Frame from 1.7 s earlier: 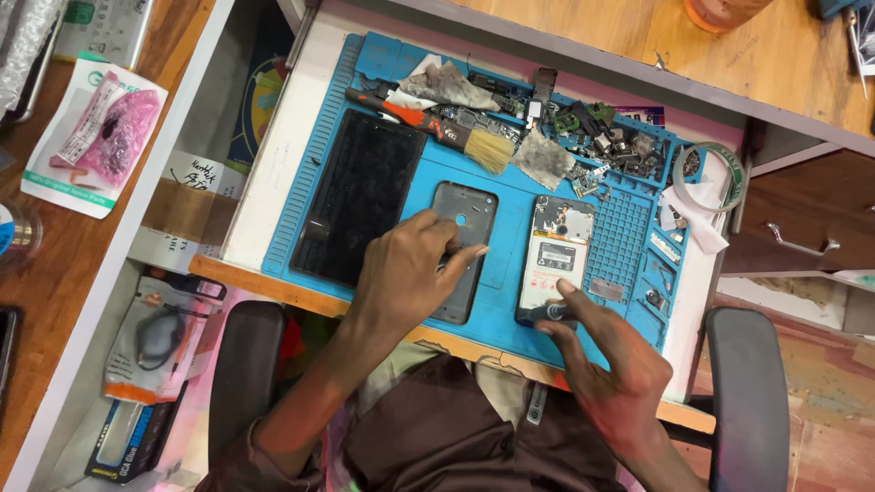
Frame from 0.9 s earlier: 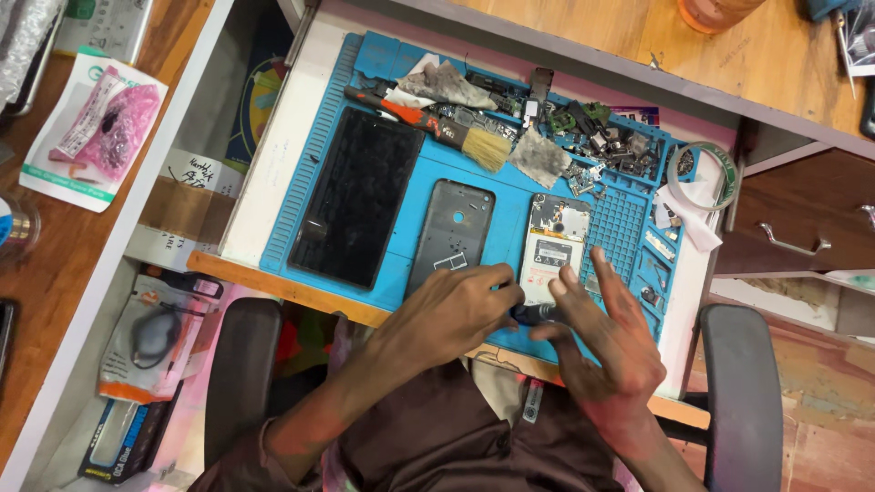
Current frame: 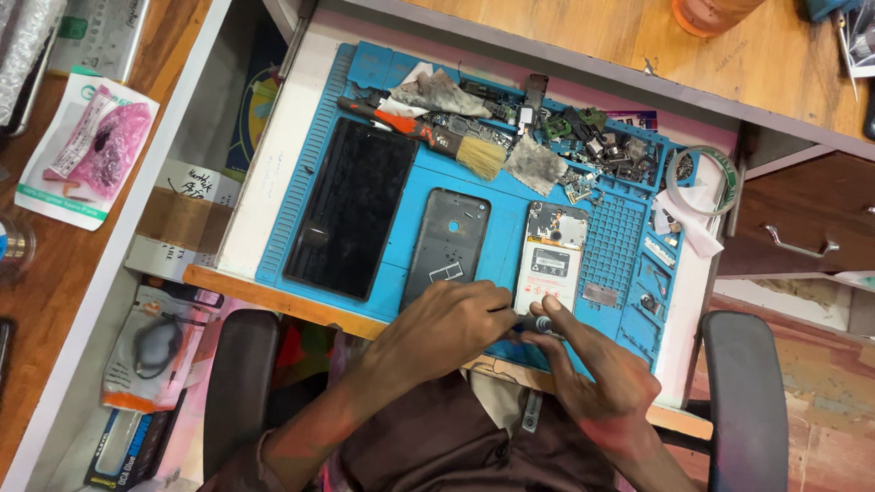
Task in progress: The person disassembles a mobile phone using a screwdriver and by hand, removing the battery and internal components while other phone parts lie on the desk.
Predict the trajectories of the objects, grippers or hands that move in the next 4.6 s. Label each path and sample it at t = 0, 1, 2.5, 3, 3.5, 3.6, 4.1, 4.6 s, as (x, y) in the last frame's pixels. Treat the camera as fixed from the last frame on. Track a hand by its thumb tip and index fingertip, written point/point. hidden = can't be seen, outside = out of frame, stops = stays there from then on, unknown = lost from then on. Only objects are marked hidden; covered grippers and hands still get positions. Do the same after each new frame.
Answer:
grey precision screwdriver: (535, 323) (614, 296) (594, 297) (546, 315) (568, 278) (567, 273) (580, 289) (643, 280)
left hand: (502, 329)/(503, 321) (553, 358)/(550, 326) (530, 350)/(530, 315) (520, 343)/(541, 300) (527, 349)/(531, 310) (523, 347)/(529, 312) (525, 344)/(525, 300) (514, 247)/(529, 226)
right hand: (534, 333)/(552, 296) (607, 297)/(636, 245) (577, 312)/(616, 256) (546, 323)/(556, 300) (556, 287)/(573, 225) (558, 284)/(574, 223) (567, 303)/(606, 240) (619, 279)/(652, 222)

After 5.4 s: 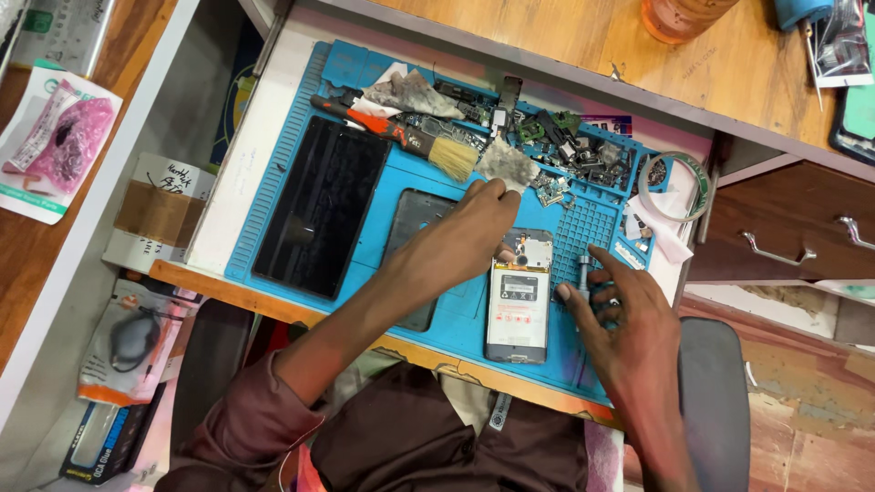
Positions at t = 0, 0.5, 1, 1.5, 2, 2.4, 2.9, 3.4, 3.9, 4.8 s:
opened phone with white battery: (520, 295) (526, 310) (533, 312) (543, 307) (544, 306) (544, 306) (544, 305) (529, 298) stops
silver metal board cover plate: (529, 250) (540, 269) (545, 263) (546, 263) (546, 261) (546, 260) (546, 258) (537, 254) (539, 253) (545, 257)
left hand: (501, 252)/(506, 213) (509, 259)/(540, 241) (558, 284)/(562, 234) (574, 286)/(560, 238) (566, 286)/(567, 240) (566, 279)/(550, 202) (559, 273)/(529, 187) (537, 274)/(521, 222) (532, 272)/(532, 234) (502, 261)/(541, 247)
right hand: (563, 291)/(593, 246) (525, 318)/(547, 279) (546, 319)/(575, 263) (548, 332)/(562, 279) (547, 338)/(559, 321) (539, 335)/(557, 318) (548, 315)/(564, 277) (549, 295)/(549, 261) (551, 296)/(559, 263) (551, 297)/(557, 266)

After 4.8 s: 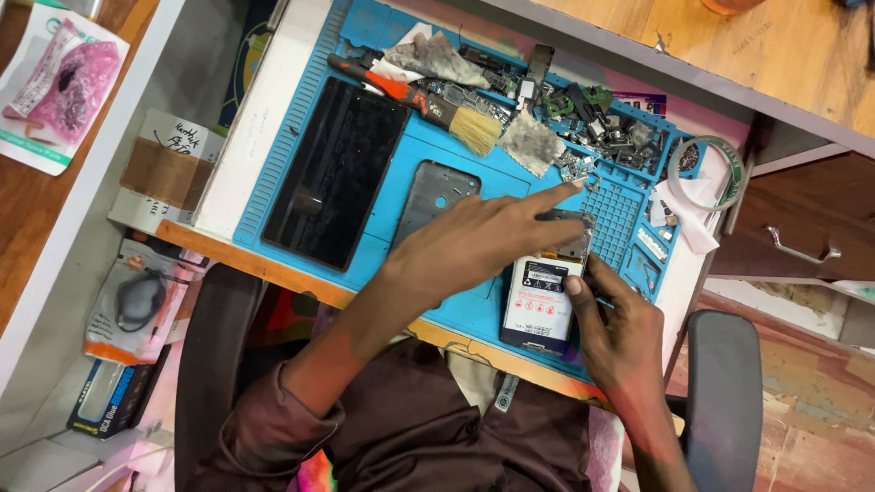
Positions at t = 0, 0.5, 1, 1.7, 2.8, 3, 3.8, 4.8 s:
opened phone with white battery: (545, 283) (536, 273) stops
grey precision screwdriver: hidden (587, 289) (609, 231) (589, 218) (564, 236) (562, 235) (573, 233) (626, 217)
silver metal board cover plate: (567, 241) (544, 227) stops
left hand: (521, 242)/(565, 230) (529, 260)/(531, 226) (518, 241)/(523, 217) (501, 240)/(525, 211) (498, 243)/(524, 215) (500, 239)/(523, 216) (504, 238)/(529, 216) (511, 241)/(511, 236)
right hand: (570, 282)/(578, 251) (576, 298)/(590, 260) (595, 244)/(643, 183) (582, 233)/(628, 168) (578, 250)/(576, 210) (622, 233)/(583, 186) (615, 249)/(599, 189) (622, 225)/(692, 171)

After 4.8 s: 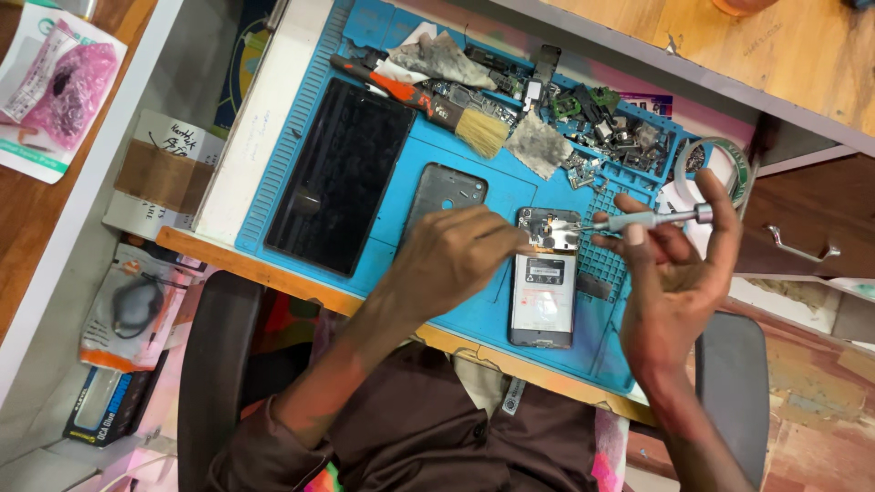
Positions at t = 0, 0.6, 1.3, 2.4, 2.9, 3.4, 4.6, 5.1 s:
grey precision screwdriver: (637, 220) (630, 226) (623, 240) (628, 246) (633, 247) (620, 245) (609, 238) (614, 229)
silver metal board cover plate: (550, 230) (546, 230) (559, 231) (562, 232) (560, 233) (555, 264) (554, 243) (556, 234)
left hand: (519, 245)/(519, 240) (442, 248)/(439, 225) (535, 267)/(541, 234) (548, 233)/(549, 206) (540, 242)/(545, 210) (519, 269)/(527, 265) (533, 260)/(539, 234) (526, 250)/(537, 225)
right hand: (633, 229)/(704, 174) (560, 244)/(582, 221) (585, 247)/(592, 244) (580, 244)/(586, 236) (589, 244)/(591, 235) (592, 279)/(587, 255) (593, 260)/(578, 235) (575, 241)/(574, 211)

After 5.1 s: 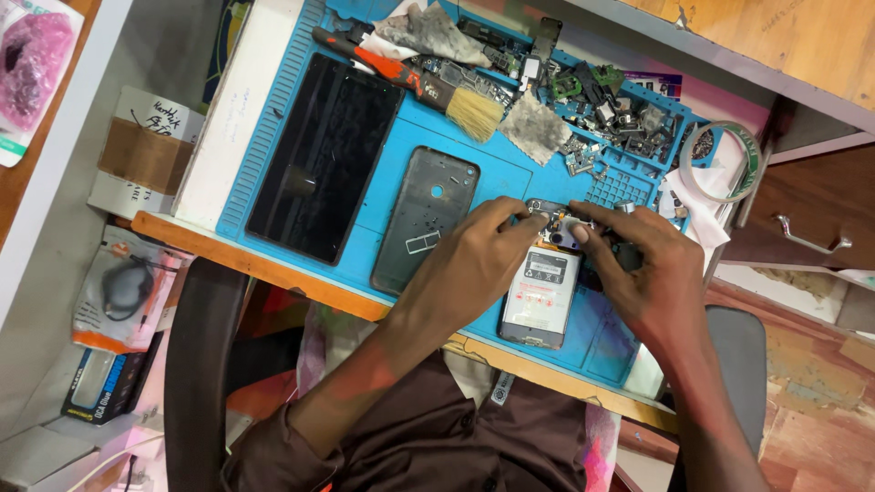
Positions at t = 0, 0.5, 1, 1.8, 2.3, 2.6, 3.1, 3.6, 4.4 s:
grey precision screwdriver: (622, 221) (618, 224) (614, 223) (614, 224) (613, 220) (612, 219) (605, 222) (623, 226) (642, 218)
silver metal board cover plate: (558, 227) (567, 229) (570, 229) (573, 230) (568, 230) (558, 226) (551, 220) (562, 223) (578, 228)
left hand: (526, 242)/(539, 216) (518, 238)/(505, 241) (532, 239)/(524, 237) (525, 237)/(513, 241) (547, 238)/(556, 211) (545, 238)/(543, 217) (543, 259)/(547, 206) (541, 259)/(539, 229) (562, 242)/(554, 229)
right hand: (579, 234)/(579, 201) (565, 253)/(576, 206) (568, 255)/(578, 207) (569, 254)/(582, 210) (576, 242)/(578, 208) (571, 243)/(576, 219) (568, 238)/(576, 218) (584, 239)/(587, 218) (610, 230)/(611, 195)

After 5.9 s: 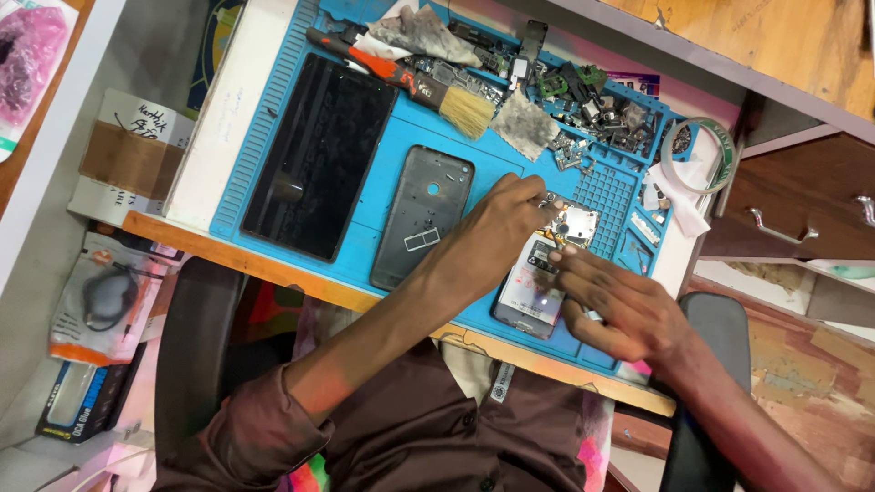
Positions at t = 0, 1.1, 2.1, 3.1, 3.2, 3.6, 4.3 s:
grey precision screwdriver: (561, 247) (601, 243) (561, 240) (570, 244) (579, 245) (601, 240) (614, 254)
silver metal board cover plate: (571, 221) (569, 220) (570, 223) (570, 219) (568, 221) (569, 220) (559, 254)
left hand: (527, 223)/(552, 213) (533, 235)/(520, 239) (529, 222)/(544, 219) (516, 225)/(542, 215) (519, 223)/(548, 216) (509, 216)/(540, 201) (525, 258)/(533, 254)
right hand: (567, 288)/(581, 301) (608, 242)/(622, 240) (582, 271)/(577, 265) (599, 258)/(583, 259) (599, 254)/(605, 250) (557, 257)/(560, 228) (590, 276)/(589, 261)

